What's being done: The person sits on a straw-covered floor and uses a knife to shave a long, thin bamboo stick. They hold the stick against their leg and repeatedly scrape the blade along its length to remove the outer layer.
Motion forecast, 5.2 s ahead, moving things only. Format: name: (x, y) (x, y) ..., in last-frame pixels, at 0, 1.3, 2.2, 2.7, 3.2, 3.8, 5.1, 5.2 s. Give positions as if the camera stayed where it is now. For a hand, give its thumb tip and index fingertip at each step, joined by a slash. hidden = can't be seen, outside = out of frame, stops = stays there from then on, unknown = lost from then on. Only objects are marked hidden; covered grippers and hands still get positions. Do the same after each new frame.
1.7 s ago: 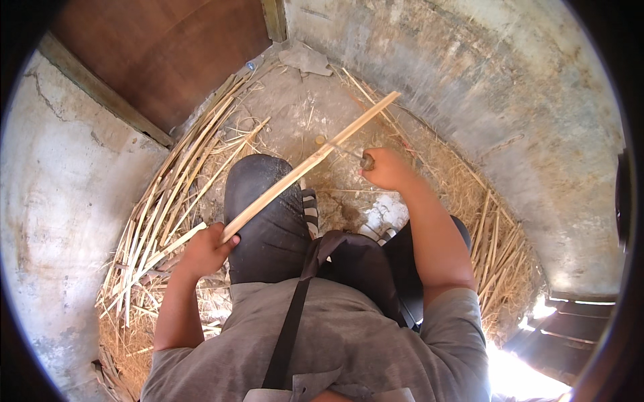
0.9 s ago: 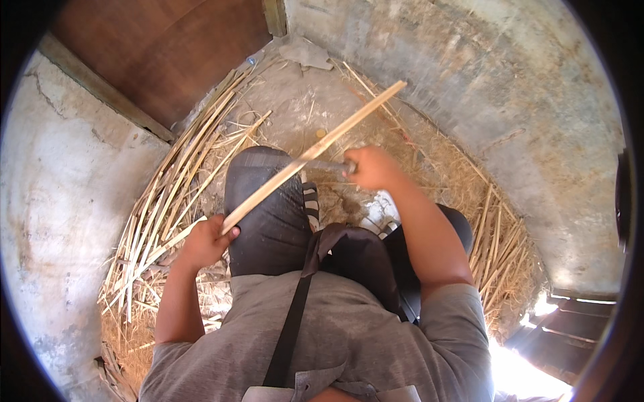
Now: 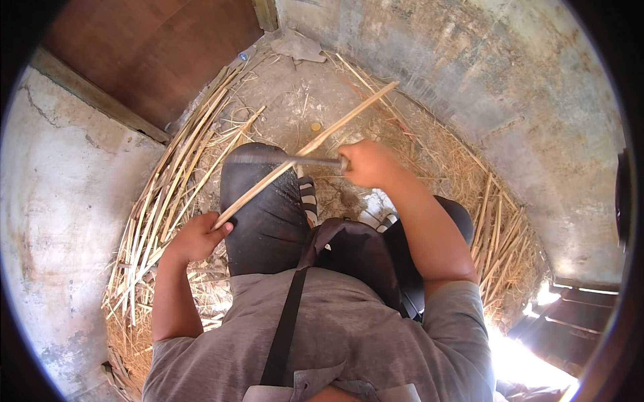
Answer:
long-bladed knife: (294, 160) (335, 121) (316, 121) (337, 118) (320, 118) (295, 152) (305, 144) (296, 156)
right hand: (346, 173)/(349, 158) (355, 153)/(361, 142) (350, 153)/(355, 143) (354, 149)/(361, 137) (350, 153)/(357, 142) (348, 170)/(349, 153) (355, 164)/(358, 148) (353, 169)/(356, 152)

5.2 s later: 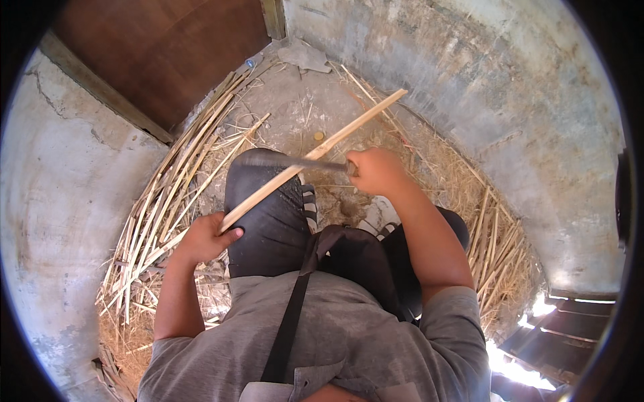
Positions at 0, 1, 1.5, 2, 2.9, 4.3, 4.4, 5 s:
long-bladed knife: (300, 163) (346, 127) (301, 154) (298, 147) (321, 150) (335, 145) (304, 160) (329, 154)
right hand: (355, 178)/(358, 161) (359, 159)/(369, 149) (343, 177)/(349, 166) (340, 176)/(344, 163) (349, 176)/(352, 162) (350, 171)/(353, 156) (344, 179)/(347, 163) (351, 175)/(352, 157)

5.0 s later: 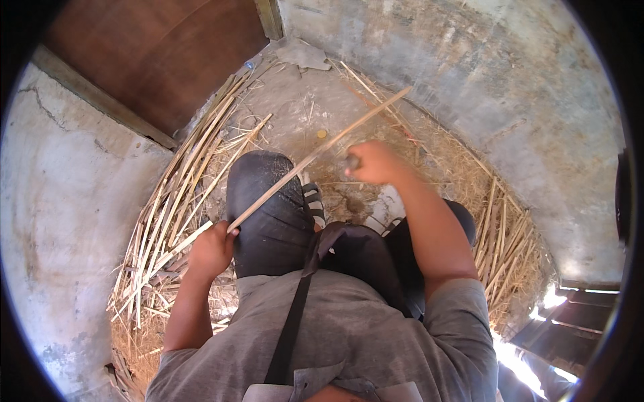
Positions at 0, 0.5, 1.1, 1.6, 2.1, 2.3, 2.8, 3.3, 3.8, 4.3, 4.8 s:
long thin bamboo strip: (316, 153) (309, 160) (306, 164) (304, 163) (303, 163) (305, 163) (303, 161) (301, 154) (305, 157) (311, 158) (301, 162)
long-bladed knife: (328, 152) (299, 164) (344, 129) (340, 133) (332, 144) (339, 142) (354, 127) (346, 127) (364, 116) (315, 137) (301, 152)
left hand: (235, 231)/(226, 235) (234, 239)/(225, 249) (234, 239)/(226, 248) (234, 239)/(227, 249) (233, 239)/(226, 249) (234, 239)/(225, 248) (234, 238)/(228, 251) (235, 236)/(230, 253) (235, 237)/(229, 253) (233, 240)/(221, 233) (233, 241)/(219, 245)
right hand: (351, 171)/(351, 153) (347, 177)/(350, 165) (363, 160)/(364, 149) (357, 162)/(360, 151) (353, 169)/(356, 157) (357, 165)/(359, 152) (366, 157)/(367, 147) (359, 155)/(360, 146) (367, 148)/(373, 136) (349, 162)/(355, 151) (347, 170)/(351, 156)

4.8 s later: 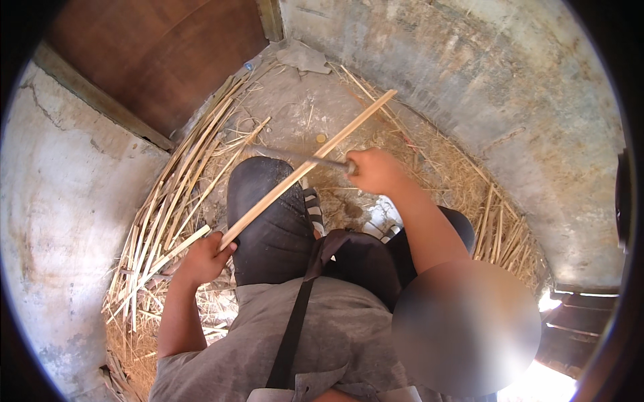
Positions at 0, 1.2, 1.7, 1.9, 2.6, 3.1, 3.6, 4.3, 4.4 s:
long-bladed knife: (305, 158) (357, 116) (358, 129) (299, 172) (347, 122) (351, 130) (355, 129) (305, 160) (354, 127)
right hand: (351, 177)/(355, 163) (369, 162)/(378, 155) (370, 158)/(375, 148) (355, 177)/(356, 165) (370, 170)/(371, 161) (368, 162)/(369, 152) (370, 160)/(371, 150) (355, 168)/(356, 157) (367, 160)/(368, 151)

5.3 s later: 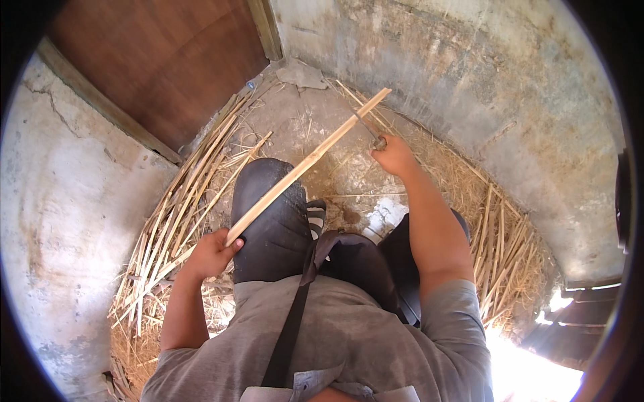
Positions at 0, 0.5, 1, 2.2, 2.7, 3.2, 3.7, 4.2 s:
long-bladed knife: (363, 123) (350, 128) (353, 133) (296, 176) (299, 176) (300, 173) (296, 178) (303, 176)
right hand: (369, 154)/(374, 145) (363, 162)/(367, 153) (362, 159)/(367, 151) (342, 188)/(344, 173) (338, 190)/(343, 176) (341, 185)/(345, 173) stops

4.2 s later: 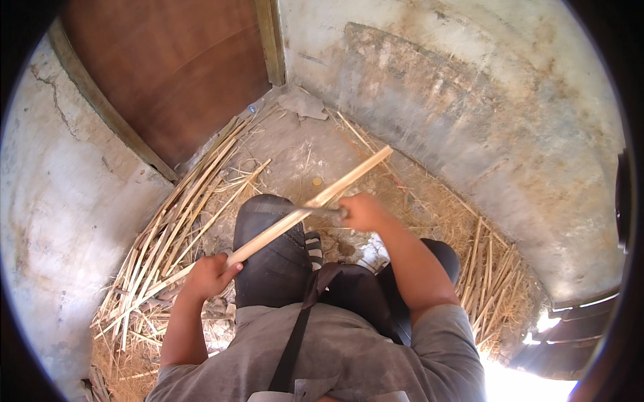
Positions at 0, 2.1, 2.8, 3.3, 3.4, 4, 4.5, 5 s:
long-bladed knife: (306, 209) (345, 181) (337, 196) (336, 188) (336, 193) (303, 207) (342, 191) (347, 188)
right hand: (343, 220)/(347, 207) (354, 204)/(358, 195) (347, 214)/(350, 203) (349, 213)/(354, 204) (347, 213)/(352, 203) (345, 220)/(349, 208) (353, 208)/(353, 198) (354, 208)/(356, 196)

